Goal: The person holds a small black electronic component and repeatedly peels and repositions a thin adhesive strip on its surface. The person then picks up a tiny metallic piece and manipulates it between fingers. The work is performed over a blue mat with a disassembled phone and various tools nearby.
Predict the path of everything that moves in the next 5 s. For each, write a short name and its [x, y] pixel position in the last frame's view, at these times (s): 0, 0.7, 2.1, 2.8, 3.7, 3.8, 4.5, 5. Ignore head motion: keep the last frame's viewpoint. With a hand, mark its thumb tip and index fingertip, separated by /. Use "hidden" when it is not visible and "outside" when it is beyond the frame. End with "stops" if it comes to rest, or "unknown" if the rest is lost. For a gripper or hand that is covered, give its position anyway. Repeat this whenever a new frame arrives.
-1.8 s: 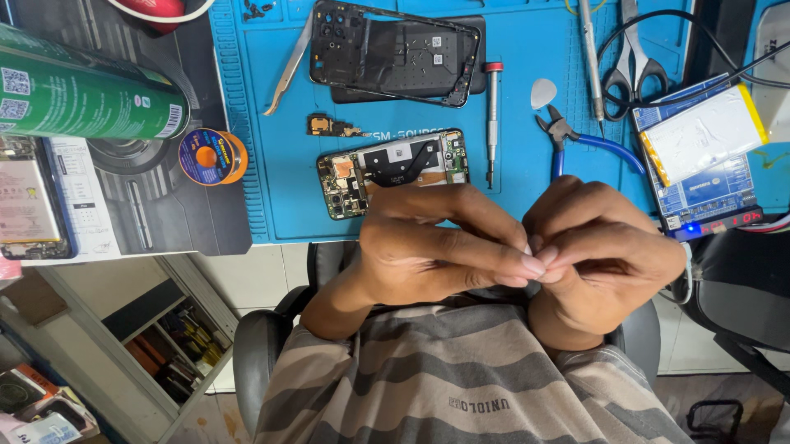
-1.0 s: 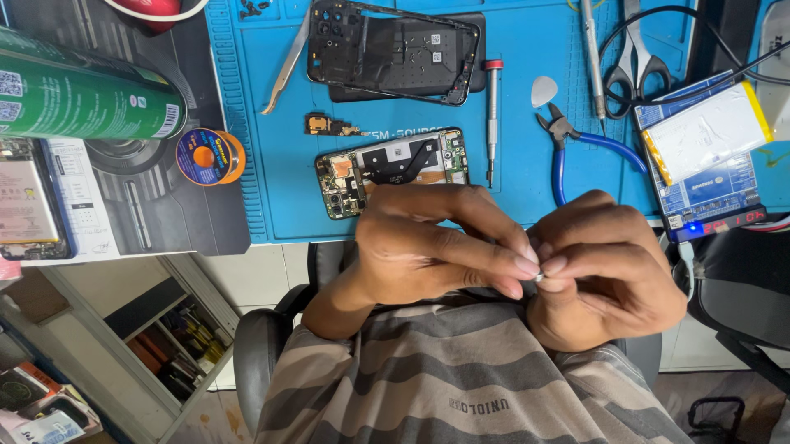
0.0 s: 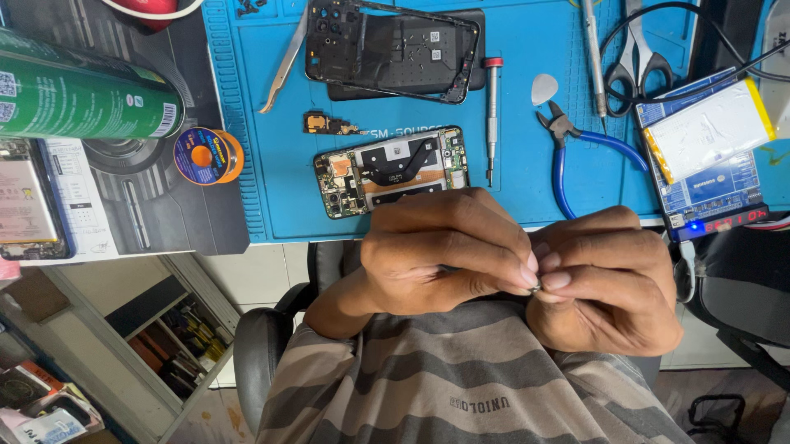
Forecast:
small black electronic component with metallic tip: [536, 287] [540, 287] [550, 253] [541, 269] [529, 275] [528, 268] [529, 272] [534, 276]
left hand: [527, 293]/[526, 271] [522, 297]/[530, 271] [545, 284]/[539, 244] [530, 287]/[527, 256] [519, 289]/[520, 259] [516, 276]/[516, 252] [521, 274]/[519, 251] [526, 284]/[524, 257]
right hand: [527, 286]/[557, 264] [519, 281]/[555, 262] [554, 247]/[559, 244] [527, 260]/[553, 247] [511, 270]/[545, 258] [505, 269]/[542, 258] [501, 268]/[543, 254] [512, 248]/[548, 259]

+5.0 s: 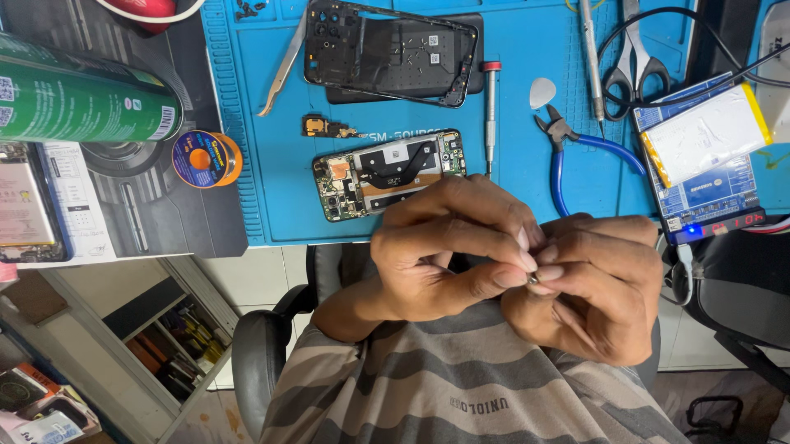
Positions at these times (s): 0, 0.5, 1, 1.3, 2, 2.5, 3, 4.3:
small black electronic component with metallic tip: [532, 276] [522, 269] [525, 278] [529, 280] [541, 277] [523, 270] [521, 258] hidden
left hand: [523, 284]/[522, 258] [507, 268]/[511, 245] [515, 278]/[517, 259] [524, 286]/[518, 261] [530, 290]/[528, 266] [521, 248]/[514, 252] [522, 257]/[516, 247] [514, 267]/[514, 246]
right hand: [510, 249]/[546, 259] [502, 261]/[536, 256] [511, 269]/[541, 258] [513, 277]/[544, 256] [531, 277]/[554, 250] [517, 260]/[538, 240] [526, 257]/[538, 235] [524, 270]/[533, 243]

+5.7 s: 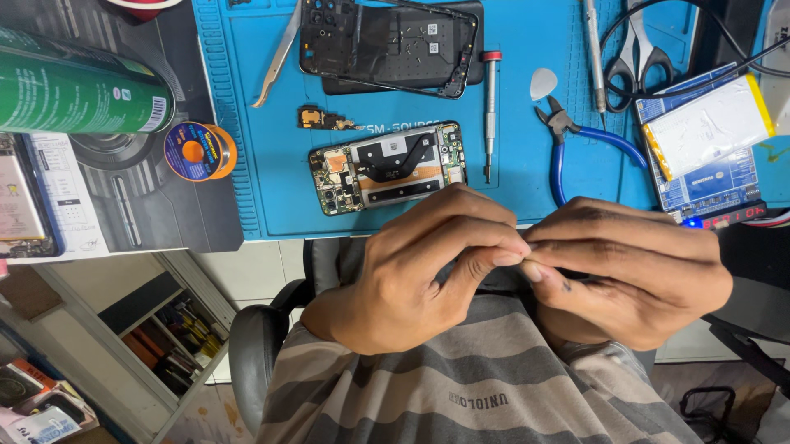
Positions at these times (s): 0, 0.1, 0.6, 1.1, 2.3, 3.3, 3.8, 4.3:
small black electronic component with metallic tip: hidden hidden [523, 245] [526, 239] [524, 233] [531, 240] [532, 229] [546, 261]
left hand: [522, 254]/[516, 237] [521, 251]/[516, 235] [517, 239]/[513, 227] [521, 231]/[514, 215] [512, 233]/[506, 229] [521, 243]/[517, 243] [521, 238]/[510, 244] [543, 269]/[532, 253]
right hand: [524, 267]/[534, 231] [522, 266]/[532, 233] [519, 253]/[533, 224] [529, 235]/[543, 216] [520, 238]/[537, 205] [532, 246]/[545, 217] [556, 219]/[555, 214] [548, 258]/[563, 238]

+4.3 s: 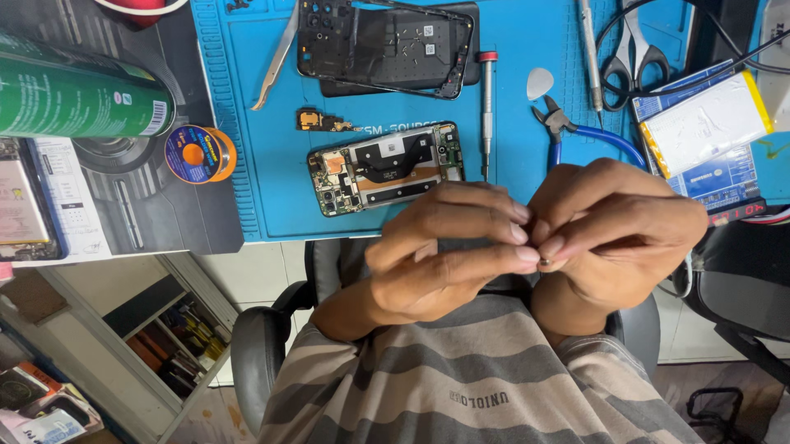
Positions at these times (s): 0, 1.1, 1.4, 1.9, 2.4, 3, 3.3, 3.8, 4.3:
small black electronic component with metallic tip: [542, 259] [544, 274] [541, 262] [544, 246] [544, 239] [535, 238] [532, 237] [517, 232] [507, 224]
left hand: [540, 267]/[528, 251] [527, 280]/[529, 276] [524, 269]/[524, 268] [526, 267]/[531, 249] [530, 250]/[533, 244] [532, 248]/[526, 247] [527, 247]/[521, 241] [515, 246]/[499, 225] [495, 229]/[492, 214]
right hand: [545, 256]/[559, 236] [548, 274]/[554, 265] [549, 265]/[545, 244] [550, 253]/[558, 227] [548, 243]/[559, 227] [539, 244]/[548, 226] [532, 241]/[547, 222] [519, 235]/[538, 213] [497, 220]/[522, 217]

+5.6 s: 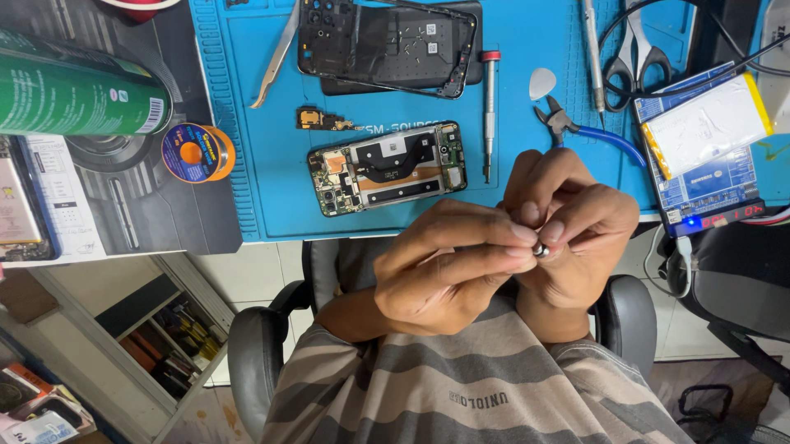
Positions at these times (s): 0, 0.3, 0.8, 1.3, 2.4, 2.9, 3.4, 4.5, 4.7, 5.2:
small black electronic component with metallic tip: [539, 249] [541, 255] [542, 262] [530, 250] [541, 271] [540, 263] [539, 264] [531, 256] [525, 246] [524, 247]
left hand: [533, 260]/[517, 247] [532, 264]/[525, 256] [547, 266]/[529, 261] [533, 264]/[535, 260] [540, 290]/[536, 262] [532, 274]/[530, 247] [529, 269]/[529, 247] [531, 262]/[526, 239] [538, 260]/[533, 251] [537, 261]/[529, 261]
right hand: [541, 253]/[548, 236] [542, 260]/[546, 243] [533, 254]/[550, 242] [523, 248]/[545, 232] [544, 281]/[546, 244] [550, 274]/[550, 232] [544, 272]/[546, 231] [531, 255]/[542, 230] [528, 255]/[541, 231] [531, 261]/[541, 235]

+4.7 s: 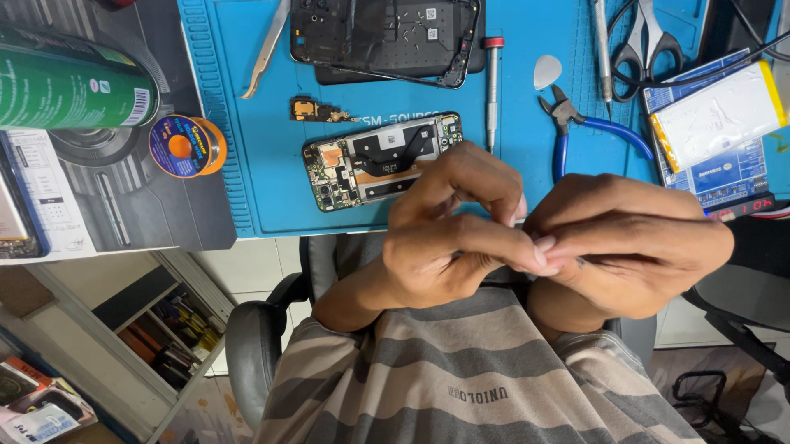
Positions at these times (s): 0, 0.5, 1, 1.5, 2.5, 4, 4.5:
small black electronic component with metallic tip: [533, 247] [533, 248] [533, 252] [539, 267] [538, 256] hidden hidden
left hand: [547, 262]/[543, 253] [546, 263]/[539, 264] [540, 267]/[534, 252] [539, 271]/[537, 248] [542, 274]/[539, 259] stops
right hand: [536, 255]/[550, 230] [539, 262]/[550, 234] [535, 267]/[547, 235] [543, 266]/[548, 236] [544, 274]/[552, 241] [569, 275]/[554, 242] [564, 271]/[555, 246]

